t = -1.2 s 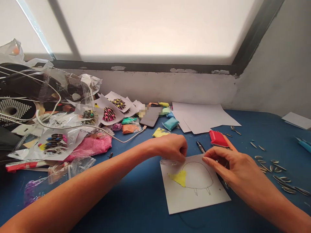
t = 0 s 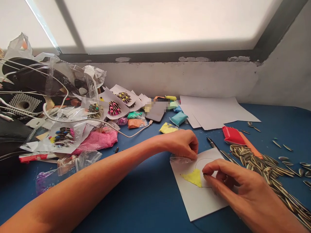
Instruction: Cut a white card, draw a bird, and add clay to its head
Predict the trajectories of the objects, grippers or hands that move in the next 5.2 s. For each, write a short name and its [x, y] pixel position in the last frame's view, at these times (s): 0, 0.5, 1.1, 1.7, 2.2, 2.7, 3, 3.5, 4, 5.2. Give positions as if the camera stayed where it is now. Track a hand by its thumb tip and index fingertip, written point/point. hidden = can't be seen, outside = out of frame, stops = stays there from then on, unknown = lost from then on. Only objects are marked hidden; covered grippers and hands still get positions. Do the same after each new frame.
clear bag of black clay: [182, 159] [182, 159] [181, 158] [181, 159] [181, 159] [181, 159] [181, 158] [181, 159] [181, 159] [228, 148]
black clay ball (eye): [205, 175] [215, 160] [202, 173] [196, 172] [195, 173] [196, 175] [194, 175] [195, 175] hidden [198, 178]
left hand: [194, 158]/[192, 158] [194, 159]/[193, 159] [194, 159]/[193, 159] [193, 159]/[192, 159] [194, 159]/[193, 158] [195, 160]/[192, 159] [194, 159]/[192, 158] [195, 160]/[192, 159] [195, 159]/[193, 158] [256, 153]/[230, 154]
right hand: [205, 174]/[205, 180] [217, 165]/[216, 168] [205, 174]/[204, 178] [199, 173]/[196, 178] [210, 181]/[195, 178] [215, 179]/[198, 175] [210, 184]/[196, 181] [215, 182]/[195, 174] [211, 184]/[196, 180] [240, 148]/[239, 158]

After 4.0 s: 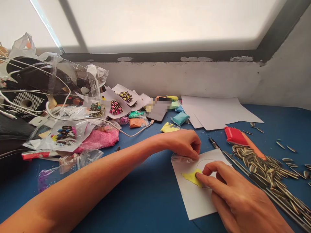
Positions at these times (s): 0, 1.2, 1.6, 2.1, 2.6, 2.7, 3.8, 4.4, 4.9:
clear bag of black clay: [183, 159] [231, 148] [226, 145] [224, 147] [223, 149] [221, 147] [218, 151] [190, 138] hidden
left hand: [197, 159]/[195, 159] [262, 154]/[234, 154] [244, 156]/[242, 148] [228, 150]/[231, 147] [231, 150]/[231, 147] [226, 151]/[227, 143] [222, 154]/[229, 147] [184, 133]/[190, 133] [249, 151]/[236, 162]
right hand: [214, 185]/[198, 181] [244, 148]/[243, 159] [243, 156]/[236, 155] [230, 158]/[227, 158] [232, 157]/[232, 160] [231, 157]/[233, 161] [229, 158]/[232, 166] [255, 142]/[235, 146] [237, 152]/[231, 150]

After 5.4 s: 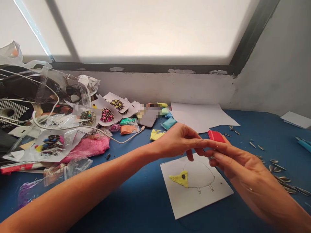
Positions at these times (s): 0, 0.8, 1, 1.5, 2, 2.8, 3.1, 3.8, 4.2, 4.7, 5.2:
clear bag of black clay: hidden hidden hidden [176, 139] [193, 138] [201, 145] [199, 144] [199, 149] [200, 150] [201, 151] [200, 154]
left hand: [216, 144]/[208, 153] [222, 146]/[205, 155] [229, 152]/[207, 166] [171, 139]/[176, 135] [189, 145]/[192, 139] [199, 149]/[207, 146] [200, 150]/[201, 143] [199, 154]/[203, 147] [211, 144]/[206, 149] [211, 147]/[206, 148] [221, 146]/[204, 153]
right hand: [211, 153]/[202, 146] [211, 151]/[209, 153] [207, 156]/[204, 150] [202, 156]/[205, 159] [210, 147]/[211, 154] [211, 147]/[217, 158] [210, 147]/[215, 157] [209, 156]/[205, 152] [209, 154]/[205, 148] [211, 155]/[205, 152] [209, 154]/[205, 155]

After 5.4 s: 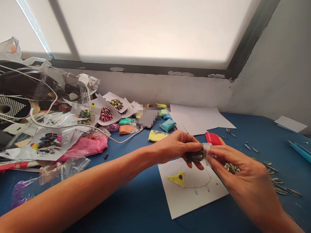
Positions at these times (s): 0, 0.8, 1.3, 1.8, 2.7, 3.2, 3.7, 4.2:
clear bag of black clay: [197, 154] [197, 156] [186, 142] hidden hidden hidden hidden hidden
left hand: [216, 146]/[202, 156] [212, 157]/[202, 161] [185, 145]/[190, 142] [218, 156]/[212, 162] [213, 149]/[210, 159] [223, 147]/[225, 172] [219, 136]/[229, 166] [220, 154]/[212, 167]
right hand: [208, 155]/[203, 154] [208, 156]/[204, 156] [210, 153]/[208, 153] [206, 153]/[208, 144] [212, 146]/[207, 152] [206, 151]/[204, 148] [204, 153]/[202, 146] [205, 155]/[205, 145]

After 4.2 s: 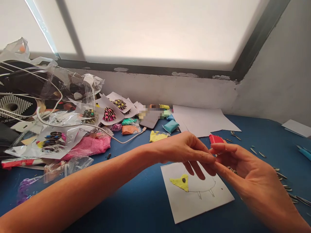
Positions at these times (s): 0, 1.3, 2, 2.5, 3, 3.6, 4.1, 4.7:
tiny black clay ball (nose tip): [215, 156] [177, 178] [162, 177] [161, 177] [161, 178] [165, 168] [167, 161] [167, 161]
left hand: [226, 159]/[217, 171] [184, 154]/[184, 158] [175, 161]/[184, 165] [176, 162]/[184, 165] [177, 162]/[184, 165] [175, 162]/[185, 164] [176, 163]/[185, 163] [186, 163]/[186, 160]
right hand: [209, 158]/[209, 148] [188, 182]/[184, 181] [174, 179]/[169, 178] [174, 178]/[170, 177] [173, 178]/[171, 182] [180, 183]/[169, 179] [205, 169]/[197, 165] [221, 165]/[223, 174]

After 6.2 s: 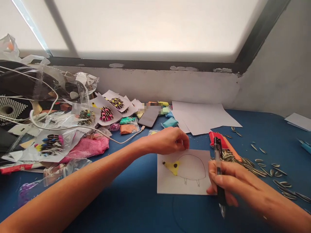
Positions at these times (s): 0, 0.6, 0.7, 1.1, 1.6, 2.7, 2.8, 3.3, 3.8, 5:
white card with bird drawing: [185, 172] [187, 178] [188, 179] [191, 183] stops
black pen: [220, 176] [232, 169] [234, 172] [233, 174] [229, 174] [222, 176] [221, 175] [220, 175] stops
left hand: [181, 149]/[185, 153] [182, 154]/[185, 158] [182, 154]/[185, 159] [183, 156]/[187, 160] stops
right hand: [213, 168]/[211, 185] [198, 161]/[198, 165] [199, 160]/[200, 170] [197, 164]/[197, 174] [197, 165]/[196, 173] [190, 165]/[189, 172] [190, 165]/[190, 172] [188, 164]/[189, 170] [189, 166]/[190, 174] [190, 164]/[191, 168]

